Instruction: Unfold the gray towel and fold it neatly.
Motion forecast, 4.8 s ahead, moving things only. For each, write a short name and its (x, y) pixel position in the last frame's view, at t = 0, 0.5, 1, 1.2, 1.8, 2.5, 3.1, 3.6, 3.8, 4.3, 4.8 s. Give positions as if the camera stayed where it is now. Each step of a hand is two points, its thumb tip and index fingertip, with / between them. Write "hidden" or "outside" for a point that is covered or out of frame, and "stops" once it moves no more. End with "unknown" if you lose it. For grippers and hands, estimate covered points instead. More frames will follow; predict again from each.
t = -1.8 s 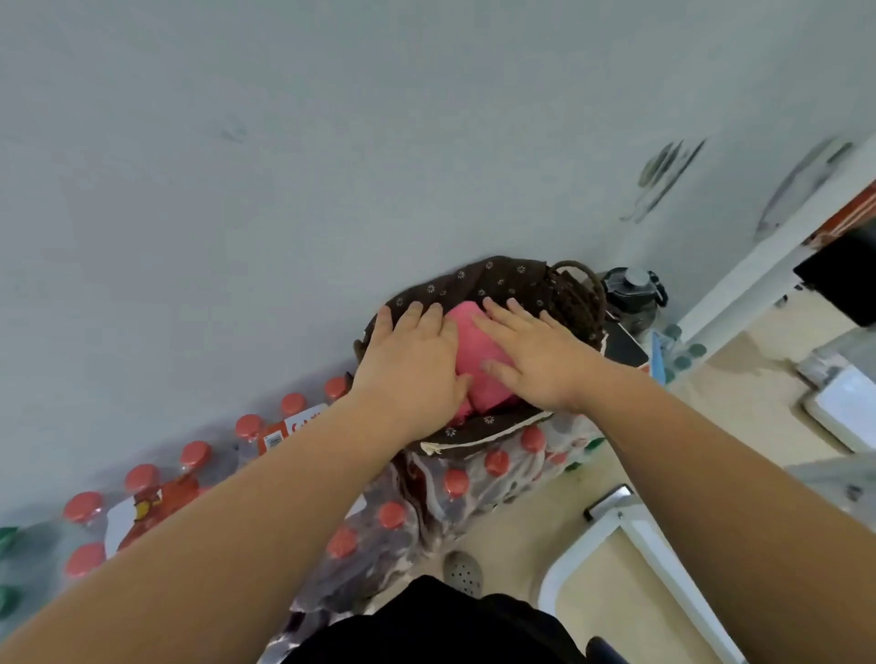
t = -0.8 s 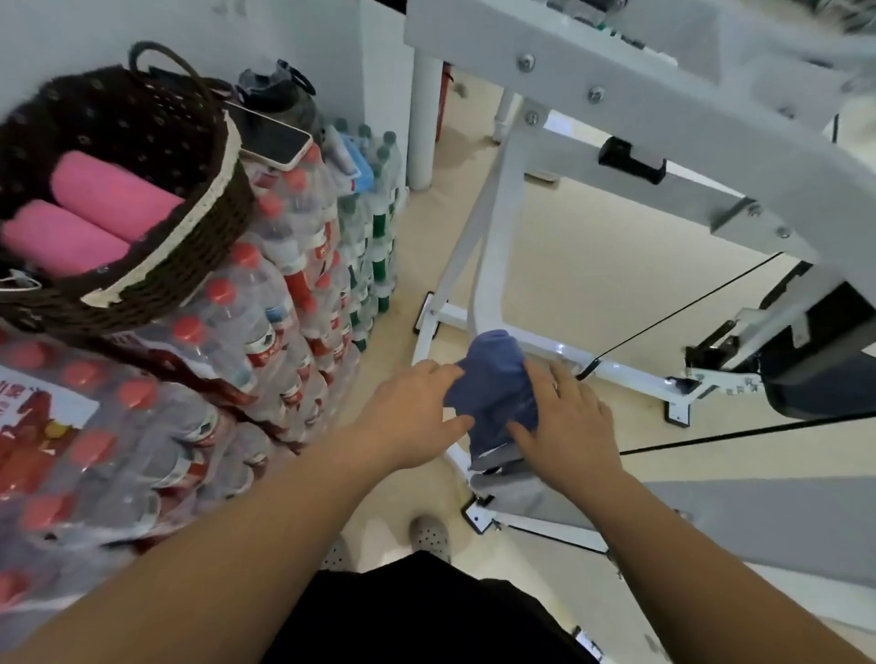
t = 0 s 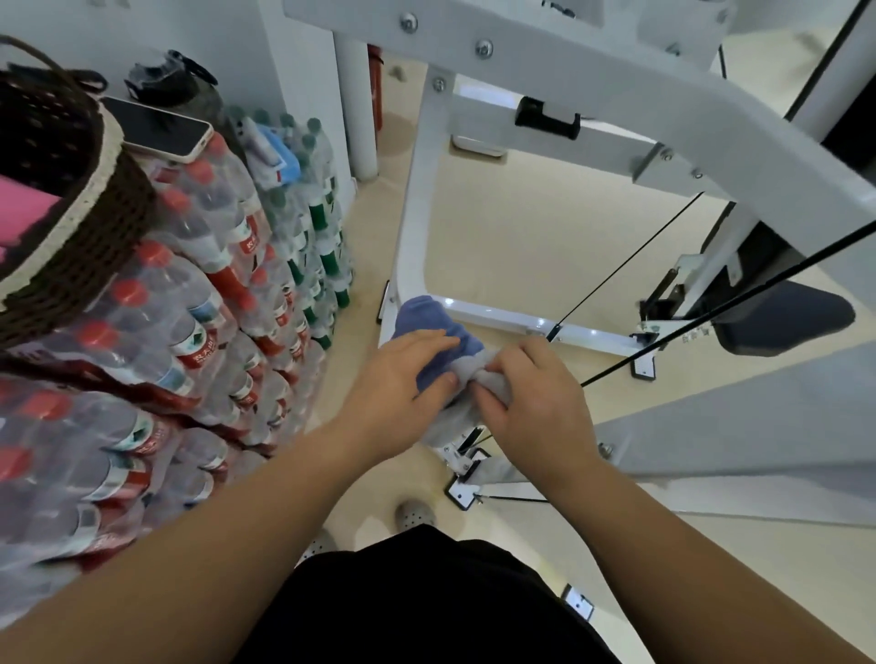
gray towel: (465, 393) (415, 404) (254, 473) (171, 531) outside outside outside outside outside outside outside
left hand: (459, 372)/(456, 337) (411, 402)/(403, 349) (169, 496)/(167, 496) (29, 641)/(46, 638) outside outside outside outside outside outside outside
right hand: (484, 379)/(501, 380) (382, 366)/(421, 363) (243, 459)/(245, 459) (106, 541)/(106, 557) outside outside outside outside outside outside outside

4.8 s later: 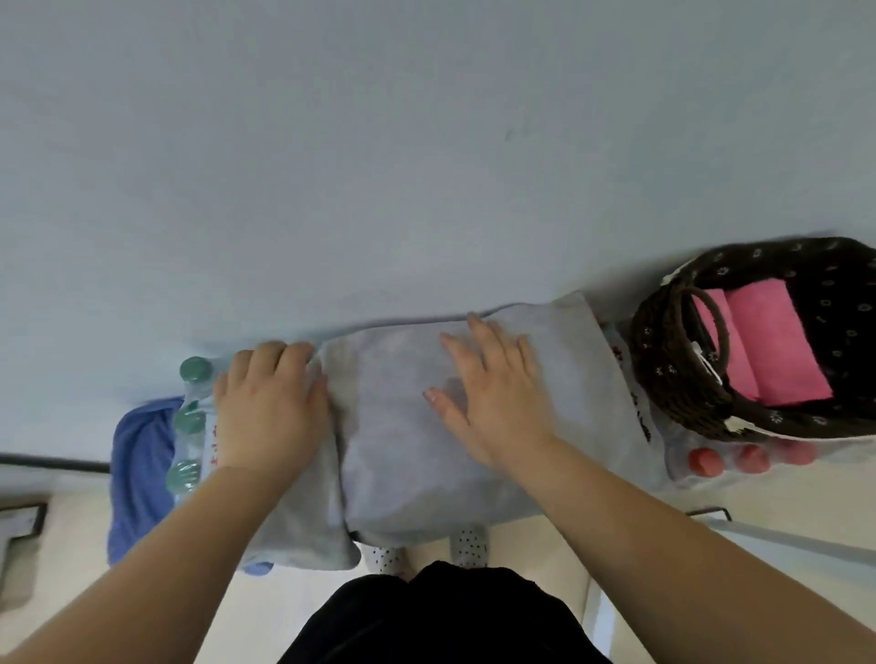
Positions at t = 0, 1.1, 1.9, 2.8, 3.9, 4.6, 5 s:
gray towel: (431, 424) (387, 441) (363, 443) (348, 437) (305, 452) (313, 468) (425, 444)
left hand: (312, 379)/(299, 359) (194, 452)/(188, 438) (186, 409)/(199, 394) (156, 502)/(163, 501) (144, 555)/(127, 560) (143, 561)/(143, 544) (366, 521)/(366, 502)
right hand: (431, 385)/(447, 336) (376, 444)/(376, 380) (335, 431)/(366, 372) (152, 451)/(163, 399) (109, 394)/(143, 391) (155, 351)/(157, 365) (330, 330)/(327, 338)

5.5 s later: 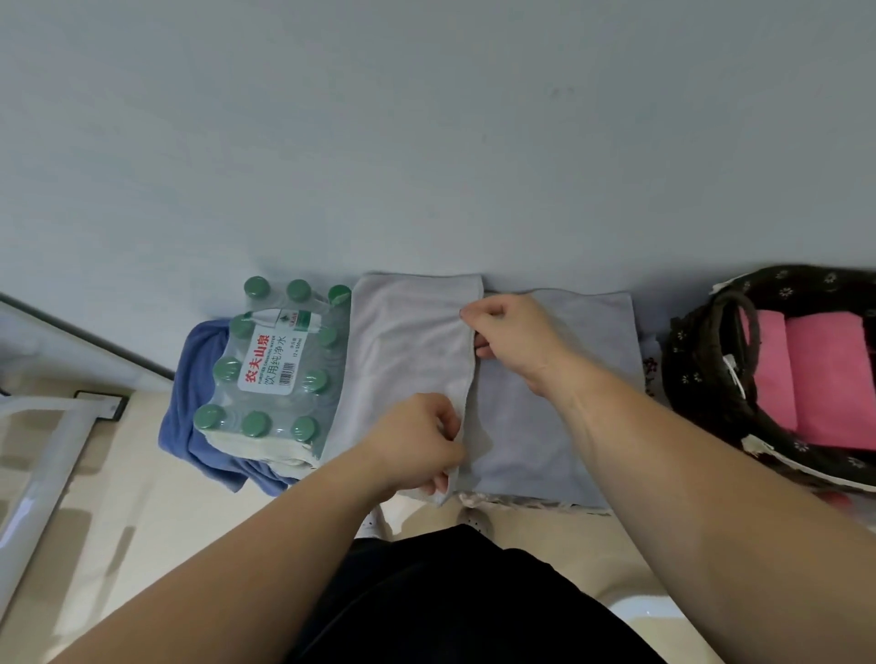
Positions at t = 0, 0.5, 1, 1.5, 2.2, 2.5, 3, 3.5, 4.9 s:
gray towel: (486, 390) (495, 396) (474, 403) (448, 396) (335, 380) (323, 381) (340, 378) (357, 381) (353, 383)
left hand: (444, 452)/(450, 443) (403, 391)/(391, 410) (344, 437)/(344, 467) (318, 443)/(295, 461) (201, 430)/(175, 441) (193, 412)/(157, 418) (345, 416)/(314, 424) (351, 449)/(325, 442) (319, 439)/(315, 443)
right hand: (462, 310)/(457, 318) (441, 330)/(457, 305) (383, 316)/(370, 311) (373, 289)/(362, 290) (240, 314)/(254, 297) (234, 325)/(256, 283) (356, 315)/(377, 305) (366, 323)/(362, 306) (376, 308)/(358, 304)

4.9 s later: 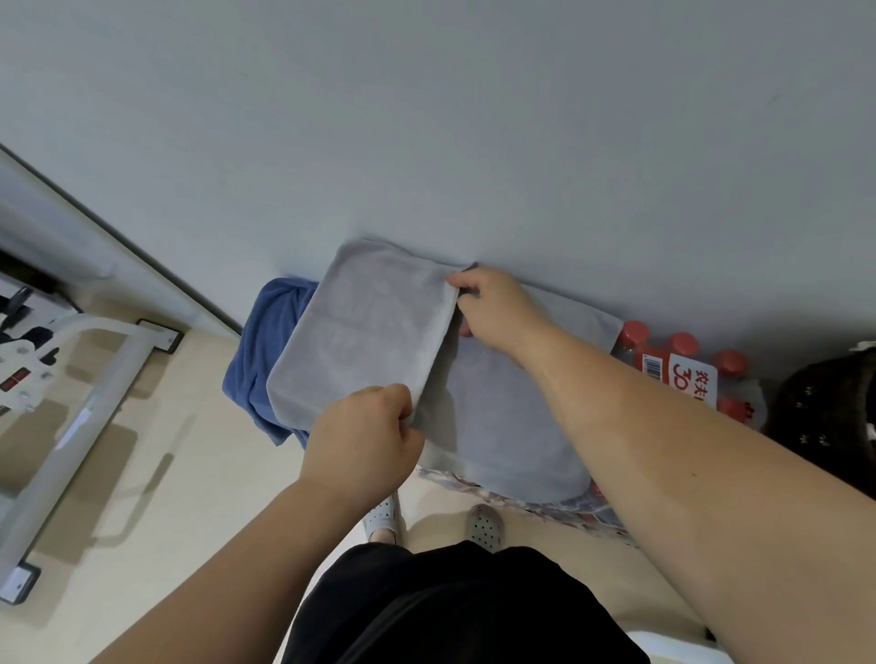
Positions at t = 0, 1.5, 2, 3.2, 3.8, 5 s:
gray towel: (438, 372) (506, 384) (484, 379) (448, 431) (327, 530) (371, 594)
left hand: (400, 423)/(397, 426) (507, 358)/(498, 354) (428, 283)/(406, 283) (309, 310)/(312, 315) (187, 410)/(215, 418) (206, 422)/(154, 445)
right hand: (471, 299)/(450, 291) (623, 317)/(628, 321) (599, 314)/(599, 316) (641, 415)/(613, 390) (546, 569)/(540, 576) (649, 605)/(631, 625)

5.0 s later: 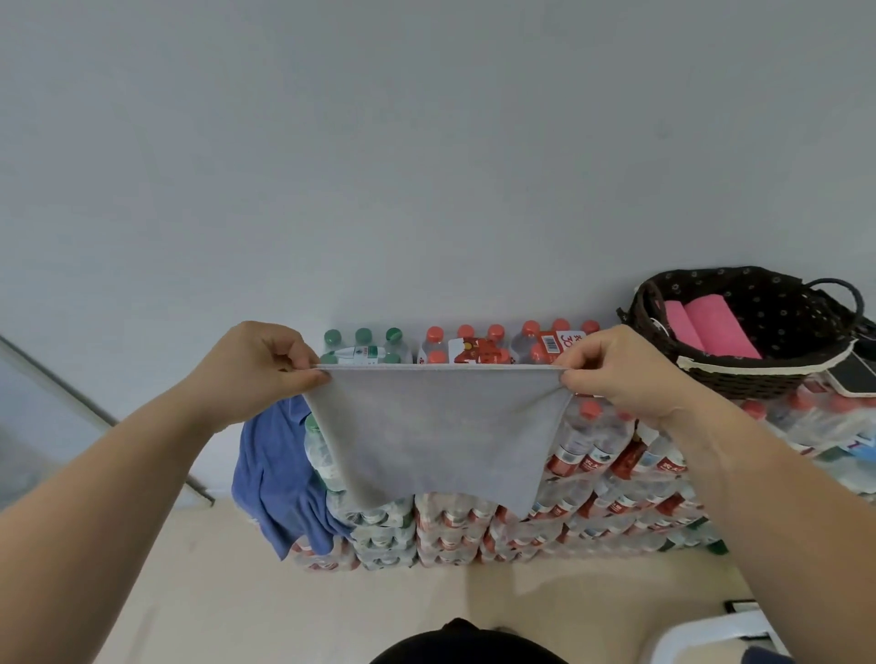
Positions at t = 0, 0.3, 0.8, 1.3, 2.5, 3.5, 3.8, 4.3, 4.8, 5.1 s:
gray towel: (438, 431) (431, 429) (392, 428) (414, 388) (415, 365) (407, 378) (413, 382) (410, 377) (409, 381) (408, 372)
left hand: (320, 378)/(304, 383) (325, 381)/(287, 380) (299, 375)/(303, 379) (333, 325)/(338, 328) (344, 367)/(347, 361) (383, 361)/(371, 338) (392, 378)/(368, 345) (355, 366)/(333, 350) (349, 378)/(333, 379) (357, 354)/(349, 332)
right hand: (564, 380)/(559, 386) (563, 376)/(563, 375) (504, 365)/(488, 364) (498, 325)/(494, 331) (487, 342)/(486, 347) (415, 361)/(430, 330) (425, 383)/(444, 341) (407, 368)/(434, 326) (385, 379)/(417, 343) (391, 366)/(420, 339)

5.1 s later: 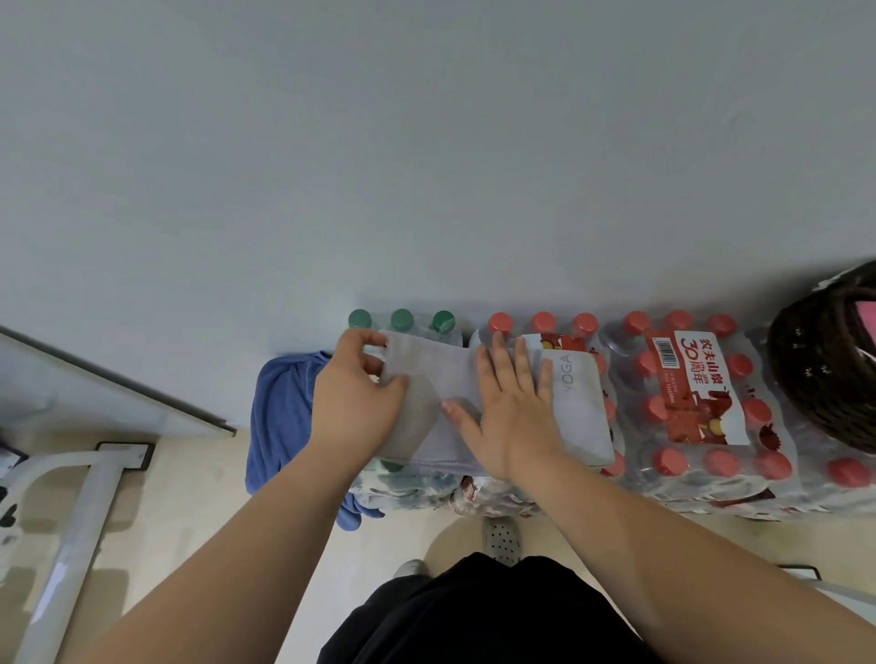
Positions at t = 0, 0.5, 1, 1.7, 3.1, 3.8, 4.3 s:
gray towel: (472, 404) (568, 406) (563, 410) (563, 399) (551, 401) (546, 387) (551, 381)
left hand: (400, 376)/(387, 345) (575, 382)/(580, 365) (561, 398)/(532, 357) (618, 430)/(559, 348) (561, 425)/(503, 354) (509, 361)/(517, 317) (536, 379)/(536, 317)
right hand: (447, 394)/(484, 340) (615, 368)/(593, 349) (571, 399)/(564, 370) (590, 390)/(594, 362) (568, 423)/(566, 354) (561, 388)/(558, 309) (589, 404)/(567, 307)

